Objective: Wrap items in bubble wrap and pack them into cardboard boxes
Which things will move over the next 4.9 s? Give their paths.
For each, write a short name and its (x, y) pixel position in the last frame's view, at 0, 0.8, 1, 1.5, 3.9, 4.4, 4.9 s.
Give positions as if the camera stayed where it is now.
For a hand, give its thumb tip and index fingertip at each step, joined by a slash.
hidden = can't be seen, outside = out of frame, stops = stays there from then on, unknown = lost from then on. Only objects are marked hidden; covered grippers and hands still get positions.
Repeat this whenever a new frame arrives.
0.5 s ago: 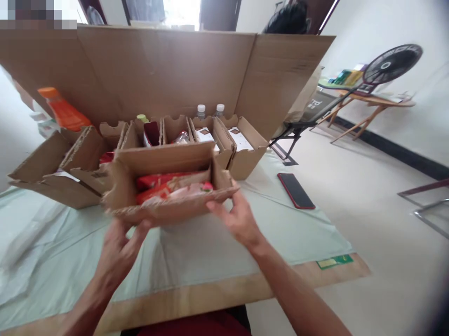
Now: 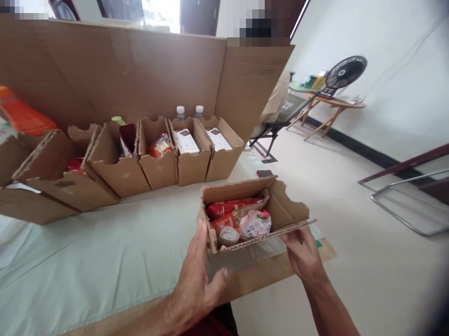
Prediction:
cardboard box of snack packets: (250, 217) (274, 182) (273, 160) (202, 163) stops
cardboard box with white carton: (222, 148) (222, 148) (222, 148) (222, 148) (158, 189) (168, 186) (168, 186)
left hand: (221, 267)/(204, 222) (216, 241)/(225, 229) (216, 242)/(226, 232) (217, 242)/(226, 231) (148, 235)/(136, 209) outside outside
right hand: (281, 229)/(285, 204) (260, 216)/(261, 212) (265, 191)/(268, 184) (265, 167)/(268, 162) unknown

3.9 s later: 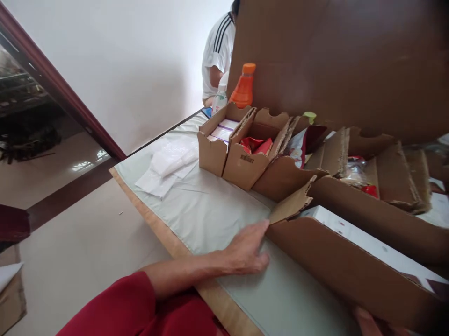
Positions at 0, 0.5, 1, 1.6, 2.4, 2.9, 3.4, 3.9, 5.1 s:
cardboard box with white carton: (361, 257) (398, 272) stops
bubble wrap sheet: (172, 156) (172, 156) (167, 163) (249, 268) (243, 267) (246, 268) (248, 271) (252, 278) outside
left hand: (271, 262)/(268, 222) (176, 177)/(177, 171) (179, 180)/(183, 166) (214, 275)/(215, 257) (212, 291)/(219, 255) (222, 272)/(229, 252) (224, 266)/(232, 255) (223, 277)/(227, 254) (264, 263)/(271, 246)

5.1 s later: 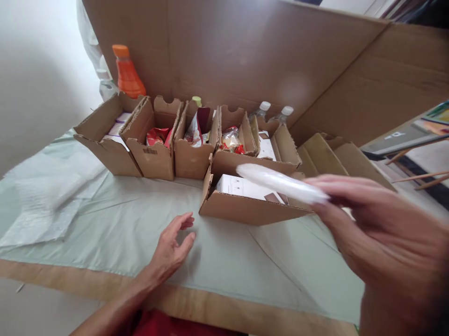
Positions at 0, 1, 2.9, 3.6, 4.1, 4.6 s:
cardboard box with white carton: (253, 194) (253, 194) (303, 216) (299, 191) (297, 167) (297, 167)
bubble wrap sheet: (281, 183) (215, 190) hidden hidden hidden hidden
left hand: (190, 235)/(193, 217) (192, 226)/(190, 202) (280, 312)/(307, 282) (283, 262)/(303, 247) (281, 259)/(287, 242) (271, 322)/(273, 312)

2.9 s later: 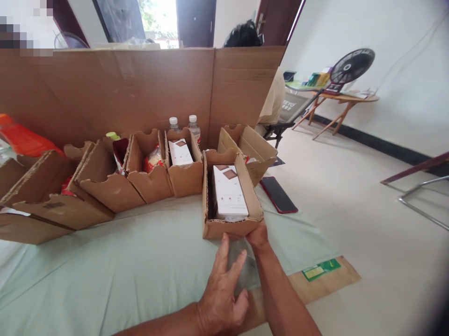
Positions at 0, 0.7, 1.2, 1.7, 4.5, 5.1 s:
cardboard box with white carton: (230, 196) (226, 175) (218, 155) stops
cardboard box with white carton: (184, 162) (184, 162) (184, 162) (184, 162) (168, 199) (163, 195)
left hand: (237, 295)/(245, 253) (229, 245)/(239, 222) (229, 242)/(232, 224) (201, 313)/(222, 300) (138, 244)/(126, 223) (88, 274)/(80, 248)
right hand: (254, 200)/(239, 195) (255, 202)/(244, 195) (243, 203)/(237, 201) (194, 174)/(189, 159) (185, 228)/(169, 197) unknown

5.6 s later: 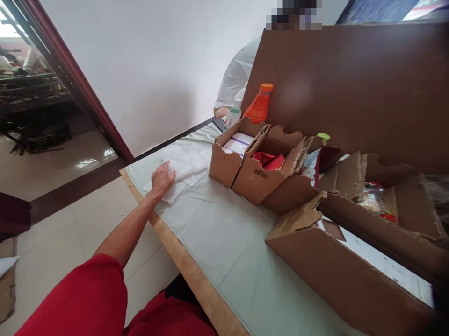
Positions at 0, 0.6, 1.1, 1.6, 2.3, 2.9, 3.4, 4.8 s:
long bubble wrap strip: (179, 170) (217, 245) outside outside (283, 311) (283, 312) (248, 290) (237, 259)
left hand: (174, 171)/(172, 163) (213, 220)/(208, 217) (267, 300)/(261, 290) (246, 277)/(250, 262) (250, 308)/(267, 293) (228, 257)/(223, 250) (239, 216)/(246, 203) (220, 281)/(227, 264)

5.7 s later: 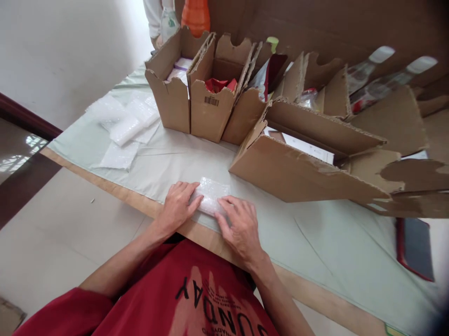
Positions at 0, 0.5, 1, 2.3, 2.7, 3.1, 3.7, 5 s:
cardboard box with white carton: (309, 159) (309, 159) (309, 159) (309, 159) (306, 159) (245, 186) (292, 217) (346, 204)
long bubble wrap strip: (211, 197) (208, 205) (234, 245) (339, 182) (322, 239) stops
left hand: (199, 194)/(199, 186) (205, 210)/(198, 187) (230, 238)/(238, 201) (229, 210)/(237, 203) (256, 170)/(247, 140) (210, 191)/(204, 173) (239, 207)/(235, 191) (280, 227)/(295, 202)
right hand: (216, 210)/(213, 200) (218, 215)/(215, 206) (267, 248)/(261, 239) (381, 163)/(375, 168) (333, 201)/(356, 176) (286, 228)/(297, 201) (300, 259)/(313, 244) (316, 244)/(311, 244)

